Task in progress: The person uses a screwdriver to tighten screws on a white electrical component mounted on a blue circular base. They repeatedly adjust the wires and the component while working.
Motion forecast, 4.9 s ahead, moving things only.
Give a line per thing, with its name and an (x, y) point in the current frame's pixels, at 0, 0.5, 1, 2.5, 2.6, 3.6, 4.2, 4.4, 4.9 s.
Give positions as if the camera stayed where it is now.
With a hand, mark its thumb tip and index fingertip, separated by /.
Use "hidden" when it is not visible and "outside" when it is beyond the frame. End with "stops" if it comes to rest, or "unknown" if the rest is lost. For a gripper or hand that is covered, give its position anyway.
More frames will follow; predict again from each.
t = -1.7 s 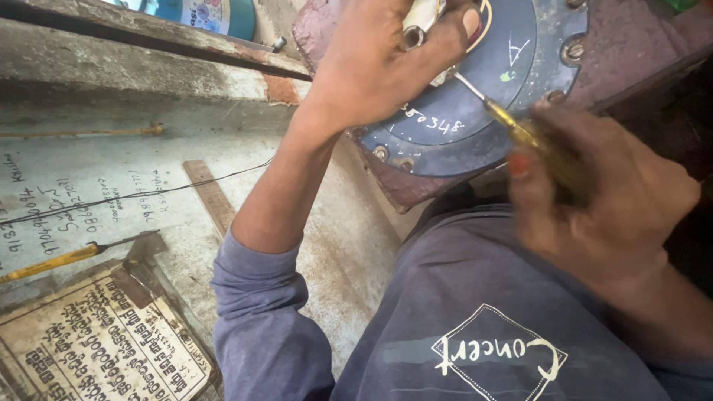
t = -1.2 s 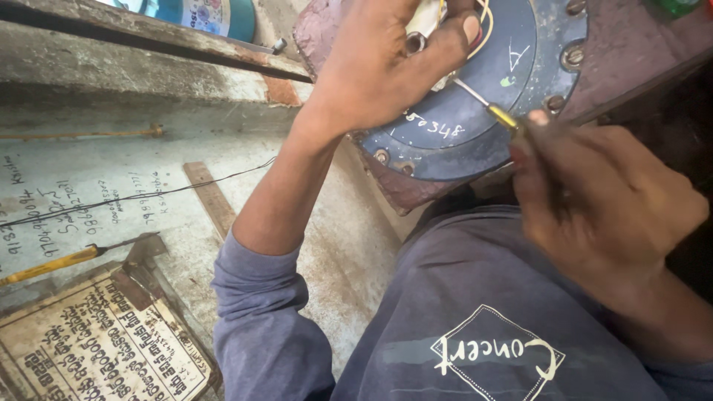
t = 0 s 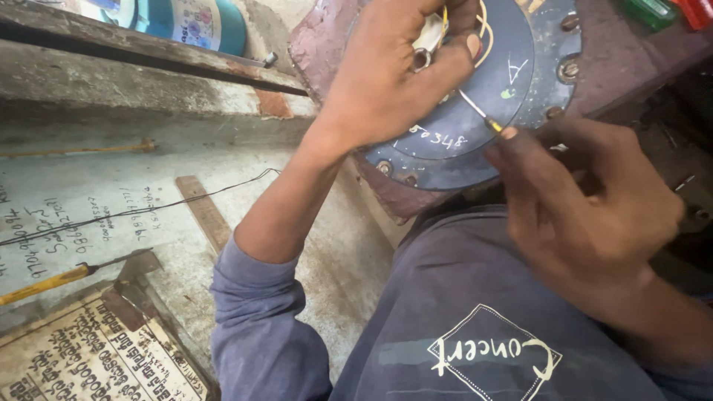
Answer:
small yellow screwdriver: (495, 126) (498, 132) (495, 138) (528, 144) (500, 124) (504, 133) (479, 123) (492, 119) (571, 32)
round blue fan motor with white capacitor and wires: (462, 76) (462, 80) (459, 86) (463, 91) (461, 92) (454, 78) (400, 86) (400, 82) (418, 78)
left hand: (473, 41)/(462, 30) (474, 51)/(469, 26) (471, 61)/(469, 27) (472, 59)/(464, 43) (469, 59)/(467, 40) (451, 63)/(444, 29) (419, 58)/(401, 39) (418, 51)/(397, 39) (432, 47)/(411, 14)
right hand: (497, 154)/(506, 125) (504, 150)/(519, 138) (509, 157)/(512, 139) (510, 160)/(516, 118) (522, 154)/(513, 111) (498, 162)/(507, 130) (491, 140)/(496, 129) (487, 138)/(490, 112) (585, 48)/(576, 38)

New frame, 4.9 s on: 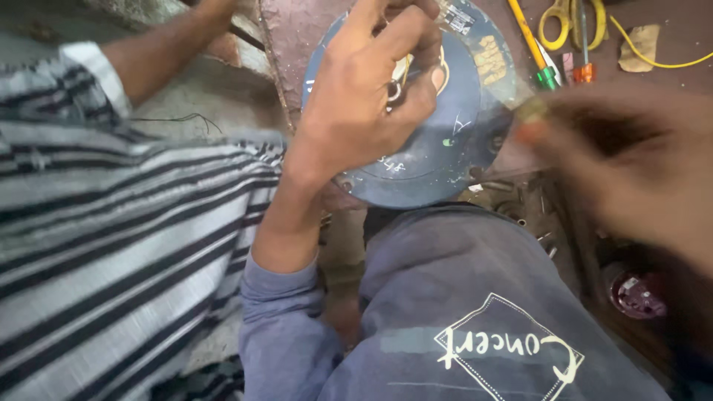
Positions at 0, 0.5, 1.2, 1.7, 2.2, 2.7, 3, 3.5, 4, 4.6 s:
round blue fan motor with white capacitor and wires: (410, 98) (408, 115) (390, 108) (375, 107) (367, 111) (359, 105) (365, 108) (381, 107) (382, 104) (388, 106)
left hand: (432, 76)/(427, 38) (421, 132)/(321, 39) (389, 138)/(377, 46) (365, 135)/(356, 54) (369, 136)/(380, 104) (361, 143)/(362, 120) (349, 138)/(355, 127) (373, 142)/(362, 86) stops
right hand: (537, 129)/(531, 118) (522, 77)/(528, 61) (419, 76)/(431, 52) (414, 92)/(420, 66) (406, 111)/(405, 89) (426, 128)/(391, 110) (428, 127)/(410, 117) (423, 161)/(399, 134) (412, 140)/(385, 120) (408, 133)/(399, 121)

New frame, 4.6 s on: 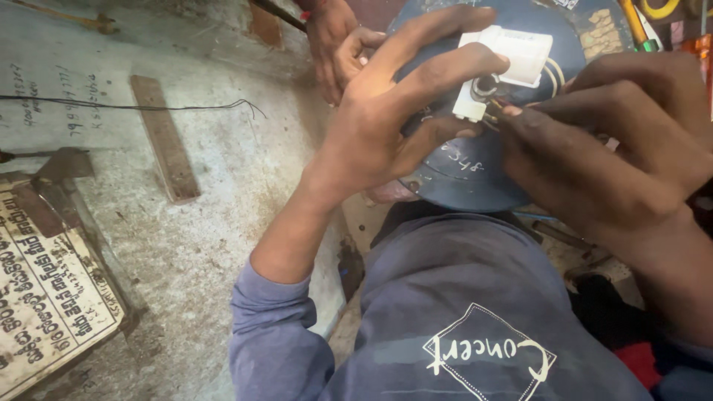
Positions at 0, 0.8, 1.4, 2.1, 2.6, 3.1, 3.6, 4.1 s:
round blue fan motor with white capacitor and wires: (501, 96) (491, 110) (495, 102) (480, 116) (499, 118) (520, 94) (546, 81) (549, 73)
left hand: (472, 132)/(484, 68) (490, 136)/(500, 116) (482, 166)/(503, 116) (475, 157)/(485, 130) (489, 156)/(490, 72) (461, 122)/(506, 67) (475, 122)/(506, 69) (483, 115)/(509, 65)
right hand: (519, 127)/(518, 114) (531, 124)/(537, 108) (538, 126)/(530, 95) (519, 145)/(514, 135) (538, 155)/(523, 132) (540, 149)/(540, 117) (527, 139)/(549, 109) (525, 134)/(545, 104)

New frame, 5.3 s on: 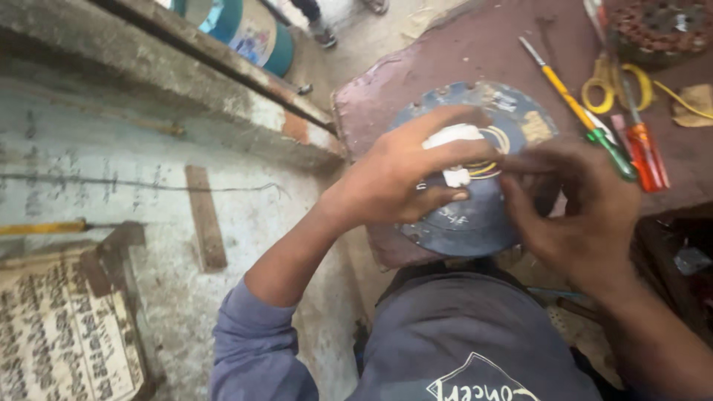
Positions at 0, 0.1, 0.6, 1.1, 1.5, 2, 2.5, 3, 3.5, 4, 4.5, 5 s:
small yellow screwdriver: hidden hidden hidden (609, 206) (530, 229) (532, 219) (532, 211) (532, 218) (526, 214) (521, 216) (616, 175) hidden
round blue fan motor with white capacitor and wires: (474, 169) (476, 172) (488, 177) (485, 174) (496, 159) (501, 163) (499, 164) (497, 162) (485, 167) (478, 169) (469, 156) (469, 155)
left hand: (462, 198)/(500, 149) (463, 199)/(503, 154) (500, 181)/(513, 156) (503, 170)/(504, 143) (512, 149)/(507, 121) (516, 154)/(511, 129) (514, 158)/(510, 132) (510, 157)/(506, 130) (496, 159)/(494, 132) (493, 158)/(491, 133) (491, 149)/(488, 118) (462, 179)/(486, 126)
right hand: (518, 184)/(550, 149) (585, 161)/(629, 125) (557, 175)/(563, 159) (594, 220)/(614, 202) (527, 234)/(544, 214) (529, 227)/(547, 210) (553, 215)/(552, 202) (535, 237)/(551, 213) (519, 244)/(539, 229) (518, 239)/(537, 223) (601, 194)/(616, 180) (585, 150)/(590, 131)

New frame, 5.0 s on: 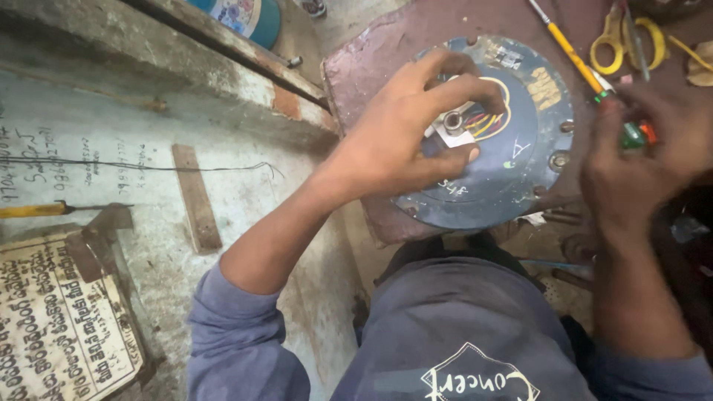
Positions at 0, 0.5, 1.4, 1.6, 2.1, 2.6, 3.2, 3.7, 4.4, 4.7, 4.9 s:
round blue fan motor with white capacitor and wires: (474, 133) (488, 131) (506, 138) (508, 141) (496, 148) (499, 132) (518, 124) (520, 126) (529, 127) (523, 131) (523, 133)
left hand: (465, 159)/(493, 101) (470, 163)/(496, 111) (466, 176)/(517, 114) (462, 176)/(509, 124) (462, 180)/(501, 128) (467, 170)/(495, 129) (464, 177)/(514, 128) (474, 179)/(506, 136) (484, 174)/(504, 135) (480, 183)/(544, 128) (482, 184)/(544, 151)
right hand: (597, 127)/(604, 105) (495, 140)/(509, 124) (510, 167)/(536, 140) (502, 162)/(524, 142) (498, 173)/(516, 136) (523, 171)/(519, 137) (519, 171)/(523, 135) (514, 178)/(526, 152) (513, 176)/(520, 147) (534, 184)/(557, 141) (643, 122)/(638, 96)

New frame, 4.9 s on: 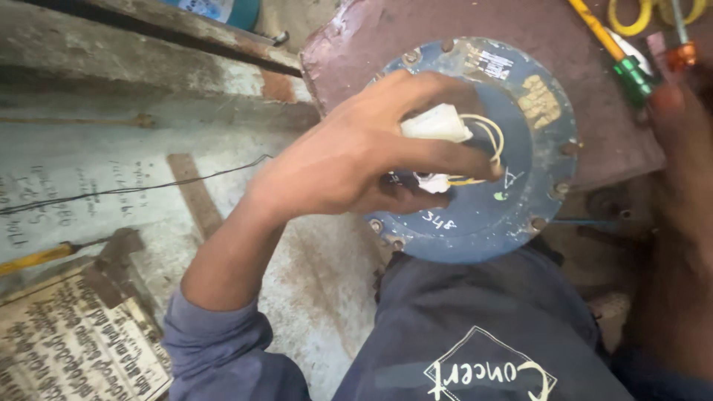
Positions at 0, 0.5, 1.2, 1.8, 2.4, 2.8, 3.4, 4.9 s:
small yellow screwdriver: (591, 111) (607, 104) (497, 207) (496, 213) (491, 218) (474, 207) (471, 202) (469, 200)
round blue fan motor with white capacitor and wires: (466, 149) (450, 151) (453, 153) (450, 159) (452, 157) (448, 153) (443, 156) (427, 155)
left hand: (433, 206)/(486, 172) (439, 207)/(463, 147) (442, 192)/(464, 147) (443, 193)/(466, 152) (442, 190)/(465, 150) (435, 182)/(462, 134) (433, 184)/(458, 128) (419, 181)/(445, 124)
right hand: (617, 107)/(613, 74) (605, 120)/(617, 105) (520, 236)/(511, 213) (520, 234)/(507, 222) (513, 237)/(502, 215) (468, 239)/(504, 218) (468, 230)/(490, 205) (468, 233)/(469, 201)

